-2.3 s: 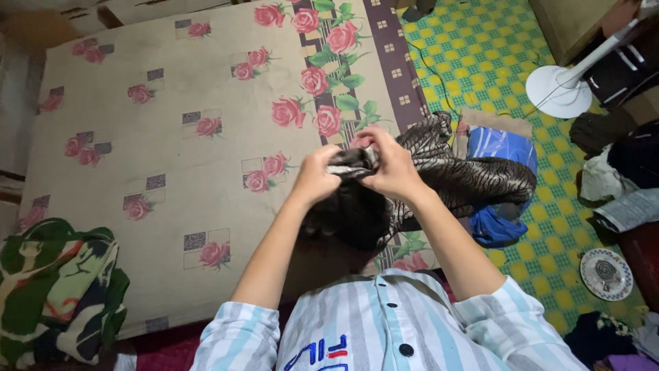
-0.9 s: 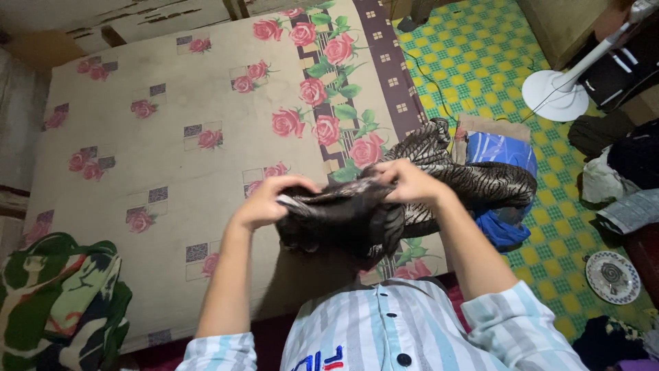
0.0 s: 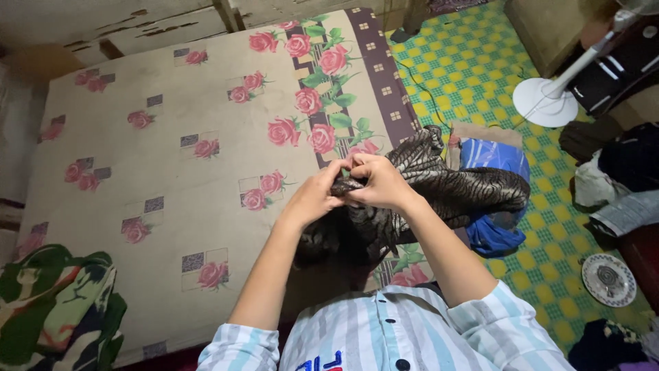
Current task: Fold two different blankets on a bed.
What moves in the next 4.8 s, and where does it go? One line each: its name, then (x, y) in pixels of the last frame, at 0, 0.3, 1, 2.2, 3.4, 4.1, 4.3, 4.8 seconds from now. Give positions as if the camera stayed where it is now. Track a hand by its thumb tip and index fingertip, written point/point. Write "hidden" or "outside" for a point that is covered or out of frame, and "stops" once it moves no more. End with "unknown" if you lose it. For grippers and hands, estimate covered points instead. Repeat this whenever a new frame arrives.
dark tiger-striped blanket: (386, 214) (384, 217) (389, 218) (382, 227) (381, 211) (374, 203) (351, 214) (390, 201)
left hand: (346, 201)/(349, 166) (328, 178)/(325, 169) (357, 205)/(349, 175) (348, 203)/(349, 174) (255, 197)/(259, 194) (236, 189)/(237, 194) (191, 194)/(191, 187) (318, 212)/(308, 169)
right hand: (349, 194)/(355, 182) (361, 202)/(357, 187) (353, 194)/(353, 184) (341, 188)/(357, 165) (330, 208)/(341, 200) (340, 215)/(340, 203) (356, 196)/(358, 193) (324, 207)/(333, 204)

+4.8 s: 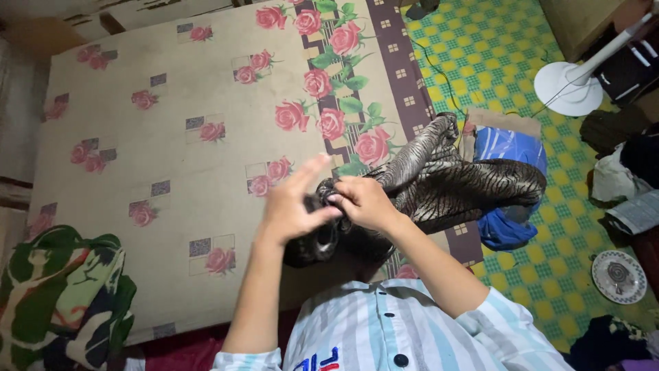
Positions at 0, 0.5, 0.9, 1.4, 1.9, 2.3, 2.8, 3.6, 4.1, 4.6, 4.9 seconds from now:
dark tiger-striped blanket: (402, 196) (410, 199) (371, 219) (366, 203) (364, 208) (364, 205) (364, 208) (416, 205) (380, 225) (375, 221) (377, 221)
left hand: (328, 204)/(320, 159) (320, 202)/(321, 189) (268, 187)/(270, 177) (216, 166)/(215, 153) (208, 171)/(206, 158) (203, 172)/(201, 159) (200, 178)/(199, 165) (357, 210)/(354, 189) (333, 203)/(322, 197) (300, 196)/(292, 186) (290, 197)/(281, 186)
right hand: (333, 199)/(342, 195) (347, 210)/(353, 195) (359, 205)/(367, 194) (385, 181)/(398, 181) (385, 196)/(399, 201) (385, 184)/(394, 185) (380, 182)/(394, 184) (350, 195)/(360, 188) (364, 204)/(374, 186) (372, 207)/(377, 191) (381, 204)/(390, 196)

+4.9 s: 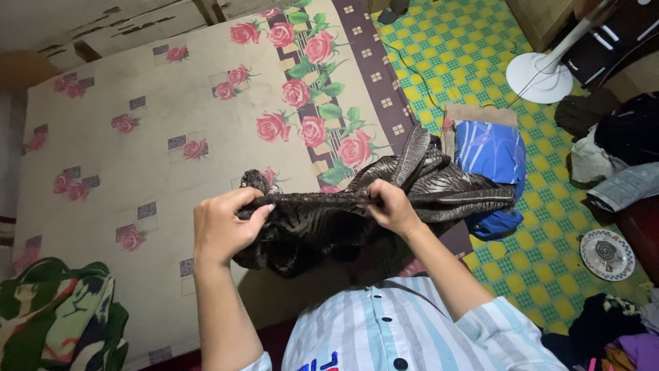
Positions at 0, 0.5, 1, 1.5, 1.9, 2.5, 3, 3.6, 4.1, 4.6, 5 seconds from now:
dark tiger-striped blanket: (360, 222) (361, 216) (401, 209) (401, 205) (404, 206) (385, 192) (359, 216) (358, 215) (403, 207) (356, 227) (354, 226)
left hand: (270, 207)/(260, 196) (259, 195)/(245, 186) (348, 235)/(343, 195) (347, 238)/(353, 212) (355, 242)/(361, 218) (330, 222)/(329, 208) (302, 222)/(297, 208) (274, 210)/(271, 192) (349, 249)/(346, 210) (318, 231)/(321, 212) (291, 229)/(293, 207)
right hand: (366, 204)/(373, 195) (376, 195)/(375, 186) (345, 225)/(345, 217) (352, 223)/(349, 216) (363, 218)/(356, 214) (348, 223)/(353, 209) (367, 224)/(371, 212) (383, 200)/(382, 195) (349, 234)/(354, 226) (357, 231)/(363, 215) (366, 213)/(373, 205)

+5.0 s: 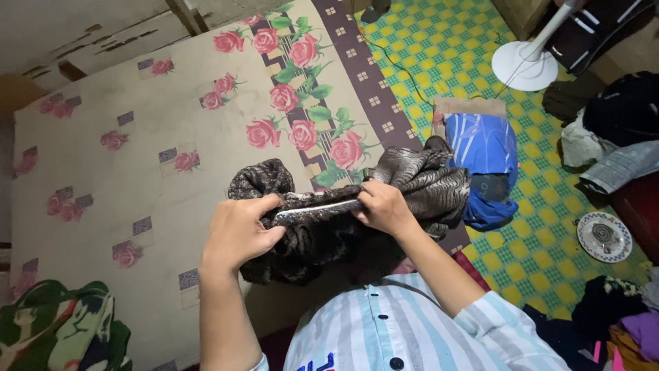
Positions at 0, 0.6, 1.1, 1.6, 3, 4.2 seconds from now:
dark tiger-striped blanket: (345, 222) (337, 221) (339, 222) (384, 208) (337, 220) (339, 221)
left hand: (280, 229)/(282, 206) (256, 230)/(257, 211) (266, 227)/(261, 201) (334, 247)/(329, 215) (282, 222)/(272, 198) (283, 219)/(284, 199)
right hand: (357, 209)/(363, 199) (373, 207)/(370, 196) (359, 210)/(340, 199) (343, 231)/(330, 221) (364, 198)/(355, 191) (373, 182)/(371, 179)

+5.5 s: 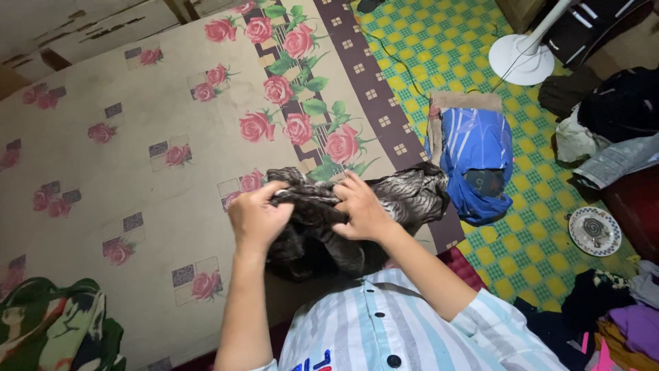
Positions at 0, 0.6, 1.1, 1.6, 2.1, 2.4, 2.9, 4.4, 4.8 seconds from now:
dark tiger-striped blanket: (329, 222) (311, 217) (311, 216) (315, 217) (321, 217) (320, 216) (318, 217) (328, 224) (329, 229)
left hand: (287, 198)/(286, 185) (233, 201)/(233, 184) (221, 199)/(218, 186) (223, 199)/(224, 185) (229, 204)/(227, 190) (246, 198)/(245, 184) (261, 177)/(254, 164) (389, 281)/(395, 269) (390, 289)/(399, 277)
right hand: (337, 225)/(341, 212) (372, 196)/(380, 186) (385, 203)/(393, 186) (410, 187)/(405, 161) (419, 183)/(417, 163) (384, 187)/(386, 179) (321, 232)/(332, 207) (346, 179)/(360, 165) (346, 208)/(339, 191)

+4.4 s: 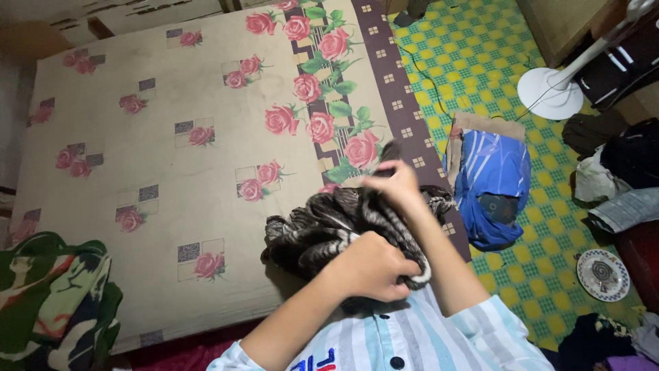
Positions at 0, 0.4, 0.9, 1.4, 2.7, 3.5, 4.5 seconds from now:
dark tiger-striped blanket: (345, 222) (344, 227) (351, 234) (349, 235) (353, 230) (359, 231) (367, 227)
left hand: (402, 286)/(409, 274) (401, 294)/(412, 283) (281, 158)/(295, 141) (302, 158)/(311, 148) (329, 146)/(339, 157) (341, 125)/(349, 149) (344, 102)/(355, 116)
right hand: (366, 181)/(381, 169) (362, 210)/(357, 192) (376, 206)/(365, 180) (368, 227)/(357, 197) (376, 191)/(359, 173) (355, 173)/(360, 159) (361, 169)/(356, 167)

